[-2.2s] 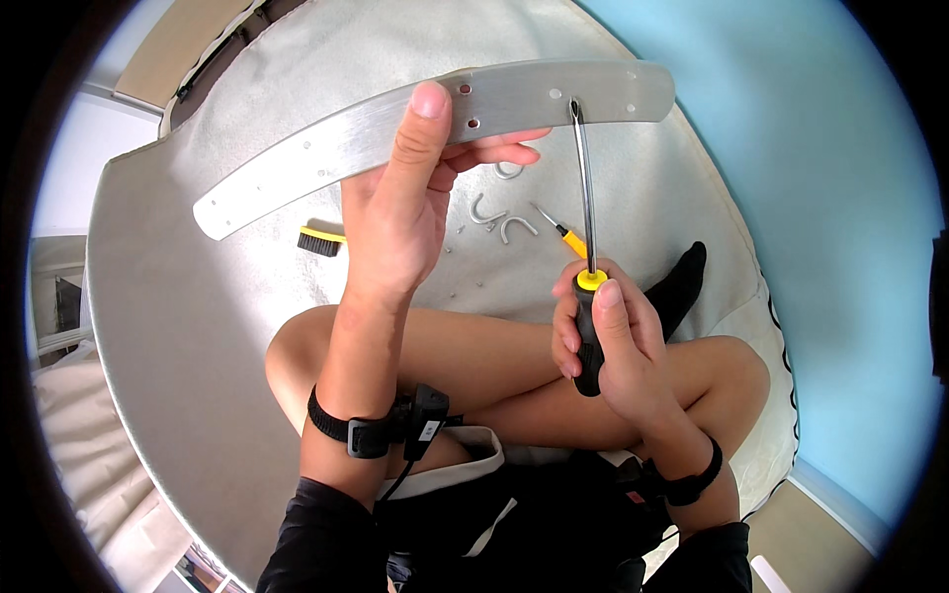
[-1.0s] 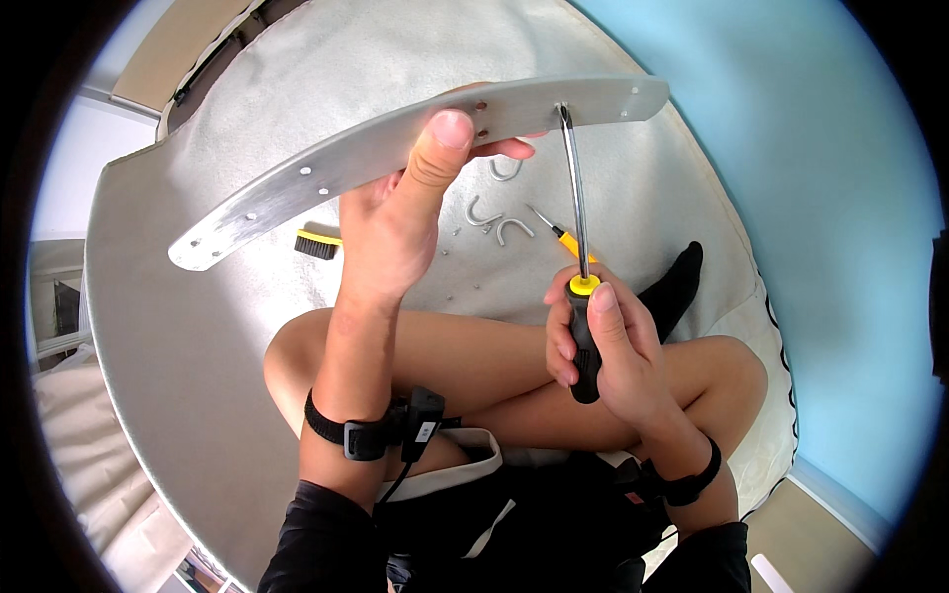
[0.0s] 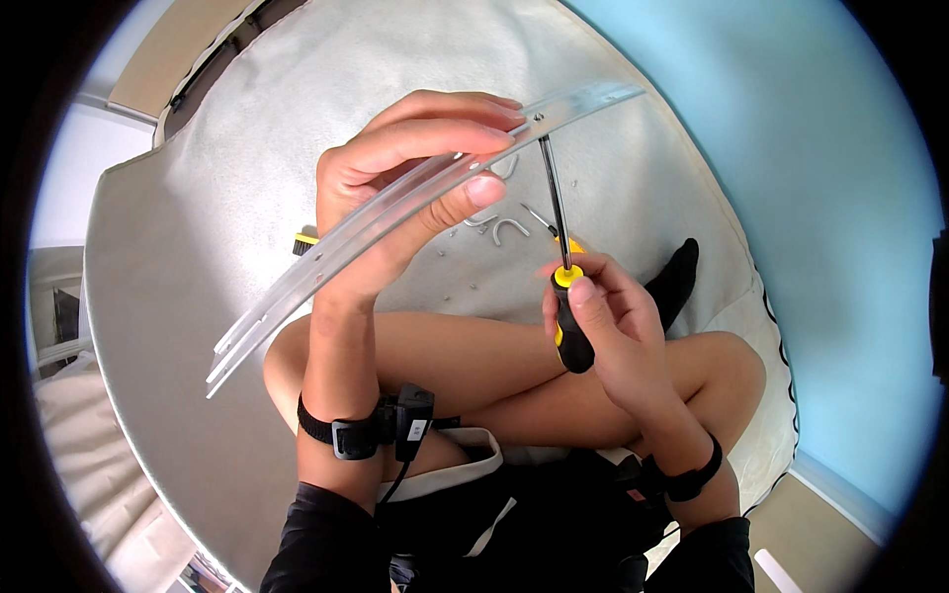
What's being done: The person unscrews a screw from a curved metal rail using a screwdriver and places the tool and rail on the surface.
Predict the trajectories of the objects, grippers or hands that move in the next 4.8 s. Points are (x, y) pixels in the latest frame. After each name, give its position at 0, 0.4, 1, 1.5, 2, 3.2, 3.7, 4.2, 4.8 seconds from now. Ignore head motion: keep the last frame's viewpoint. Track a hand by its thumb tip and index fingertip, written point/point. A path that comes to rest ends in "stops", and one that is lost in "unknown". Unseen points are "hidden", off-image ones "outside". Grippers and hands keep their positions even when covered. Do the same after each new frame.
long silver metal rail: (408, 196) (416, 228) (409, 221) (415, 209) (402, 115) (481, 187) (499, 124) (505, 130) (516, 130)
large black and yellow screwdriver: (568, 276) (578, 279) (563, 290) (556, 288) (556, 287) (711, 263) (717, 256) (702, 254) (695, 266)
small metal screw: (538, 116) (569, 149) (546, 122) hidden hidden hidden hidden hidden hidden
left hand: (503, 194)/(510, 144) (520, 247)/(529, 187) (507, 222)/(509, 174) (514, 200)/(513, 145) (388, 70)/(477, 104) (488, 134)/(530, 187) (435, 99)/(504, 141) (372, 88)/(431, 95) (321, 103)/(357, 81)
right hand: (569, 286)/(549, 269) (547, 301)/(583, 267) (593, 276)/(532, 303) (547, 299)/(545, 281) (549, 296)/(545, 285) (701, 230)/(682, 274) (714, 220)/(690, 237) (705, 219)/(681, 243) (723, 235)/(677, 232)

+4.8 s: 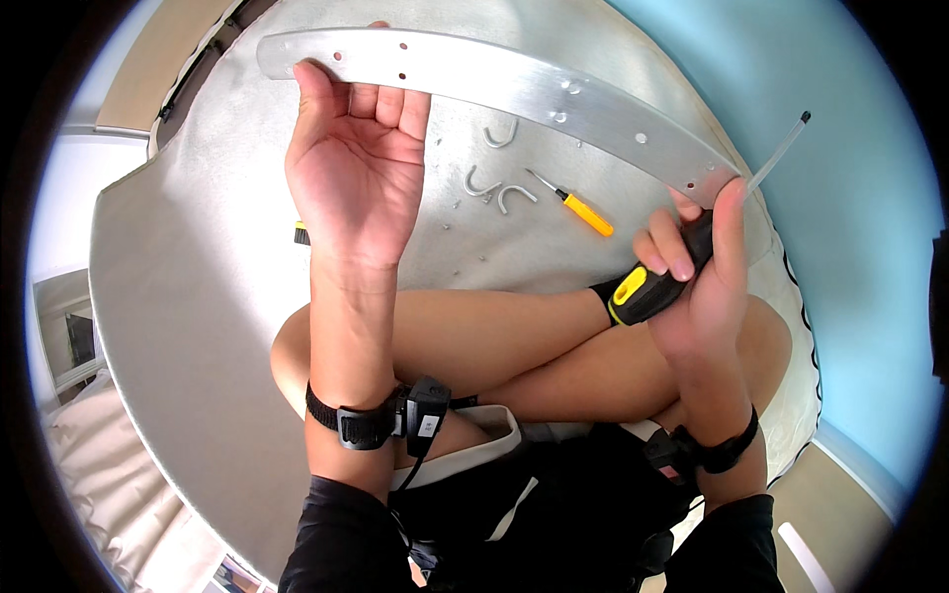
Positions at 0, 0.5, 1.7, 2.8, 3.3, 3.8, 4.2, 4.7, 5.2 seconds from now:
long silver metal rail: (512, 82) (424, 164) (443, 58) (184, 63) (228, 325) (252, 413) (239, 445) (298, 468) (283, 427)
large black and yellow screwdriver: (719, 222) (598, 244) (595, 236) (607, 228) (594, 238) (596, 238) (597, 231) (605, 222) (618, 221)
left hand: (300, 82)/(334, 52) (293, 97)/(349, 40) (498, 83)/(549, 73) (189, 51)/(257, 14) (241, 328)/(252, 338) (267, 419)/(269, 425) (254, 447)/(257, 456) (310, 471)/(315, 480) (301, 445)/(303, 446)
right hand: (746, 188)/(698, 186) (559, 255)/(555, 254) (563, 236)/(560, 239) (599, 205)/(581, 226) (593, 212)/(580, 231) (593, 206)/(580, 225) (594, 200)/(578, 215) (600, 197)/(582, 211) (612, 196)/(596, 207)

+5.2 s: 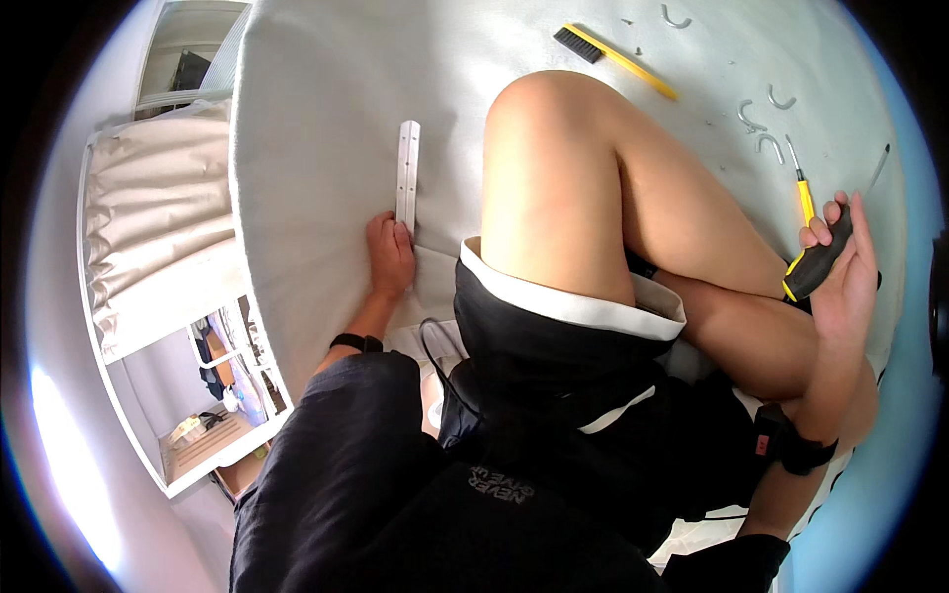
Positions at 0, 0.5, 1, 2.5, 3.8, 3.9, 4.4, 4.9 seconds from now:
long silver metal rail: (406, 193) (424, 120) (423, 55) (428, 75) (428, 75) (428, 75) (416, 69) (416, 37)
large black and yellow screwdriver: (848, 216) (836, 212) (840, 220) (885, 255) (868, 267) (865, 265) (859, 265) (872, 268)
left hand: (403, 226)/(401, 229) (414, 142)/(411, 141) (407, 86)/(412, 86) (467, 345)/(473, 324) (469, 222)/(428, 192) (465, 212)/(425, 184) (428, 112)/(401, 95) (431, 57)/(400, 42)
right hand: (855, 197)/(839, 196) (843, 194)/(827, 195) (851, 205)/(835, 202) (901, 238)/(886, 237) (884, 249)/(873, 249) (882, 248)/(871, 247) (877, 250)/(865, 245) (883, 256)/(870, 248)

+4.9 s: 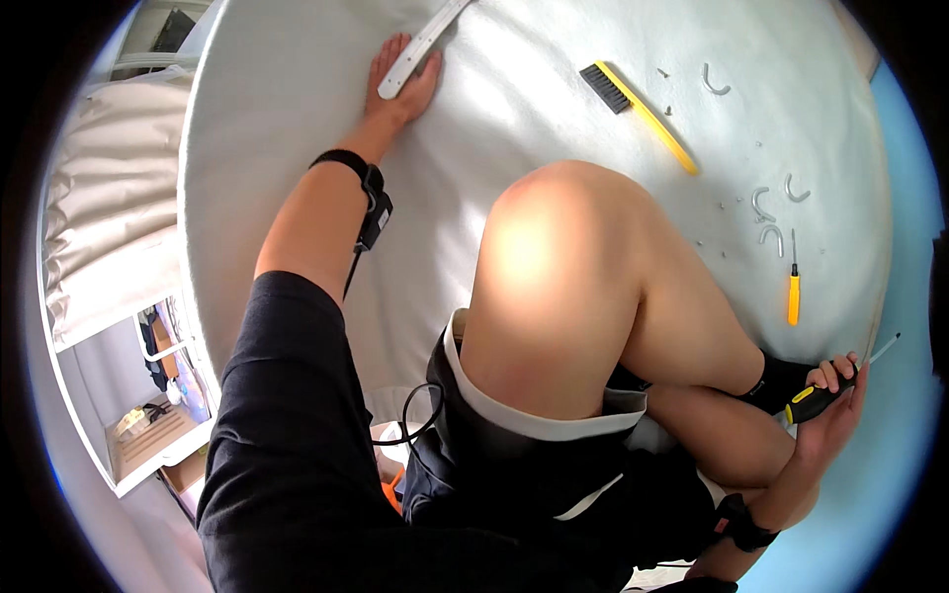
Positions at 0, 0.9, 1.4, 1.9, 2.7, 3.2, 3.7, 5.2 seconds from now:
long silver metal rail: (429, 36) (424, 6) outside outside outside outside outside outside
left hand: (434, 59)/(403, 34) outside (419, 84)/(392, 61) (403, 238)/(378, 203) (420, 339)/(392, 298) (413, 335)/(391, 299) (405, 240)/(377, 204) (422, 68)/(401, 67)

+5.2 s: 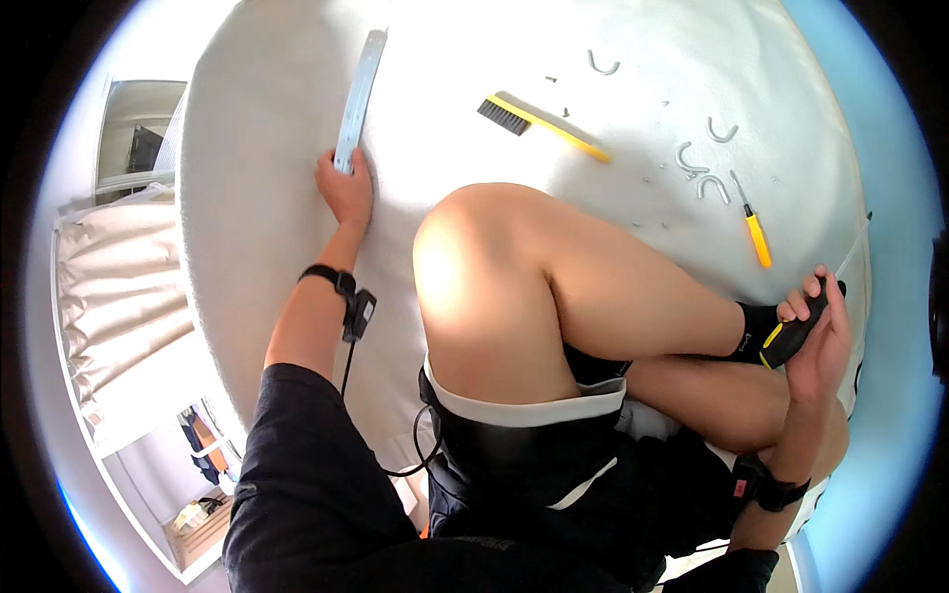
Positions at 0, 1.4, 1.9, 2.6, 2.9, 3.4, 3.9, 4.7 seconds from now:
long silver metal rail: (359, 99) (372, 371) (374, 384) (378, 379) (375, 378) (379, 403) (388, 397) (354, 332)
left hand: (356, 151)/(340, 153) (379, 389)/(368, 404) (376, 379)/(369, 397) (382, 374)/(381, 400) (381, 371)/(380, 397) (379, 398)/(367, 421) (394, 398)/(385, 418) (333, 299)/(327, 311)

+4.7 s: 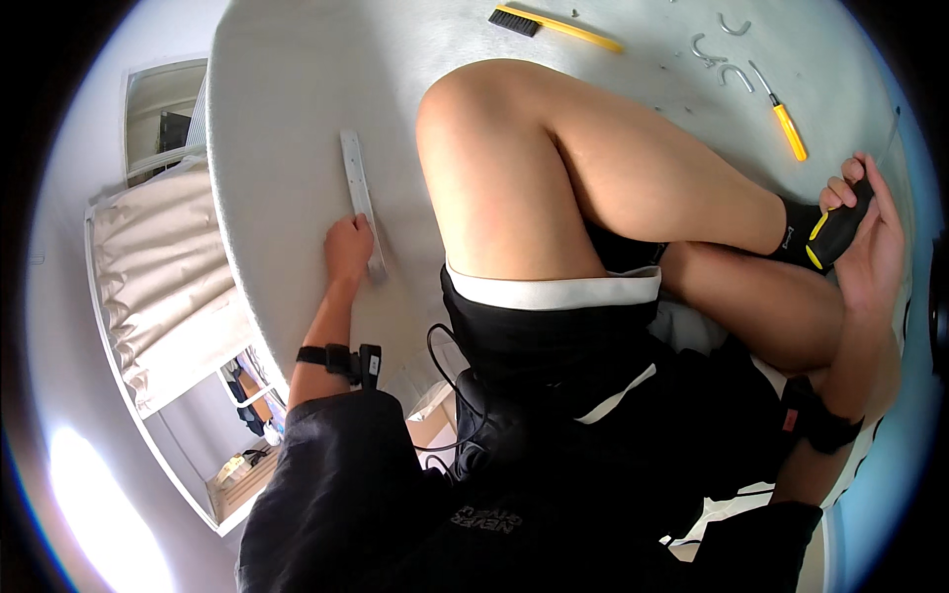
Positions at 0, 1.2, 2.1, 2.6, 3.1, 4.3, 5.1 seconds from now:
long silver metal rail: (362, 206) (357, 179) (348, 144) (351, 152) (353, 143) (419, 300) (396, 282)
left hand: (363, 216)/(358, 230) (364, 186)/(361, 202) (356, 151)/(353, 163) (356, 154)/(368, 163) (361, 152)/(373, 142) (414, 282)/(432, 285) (402, 279)/(405, 302)

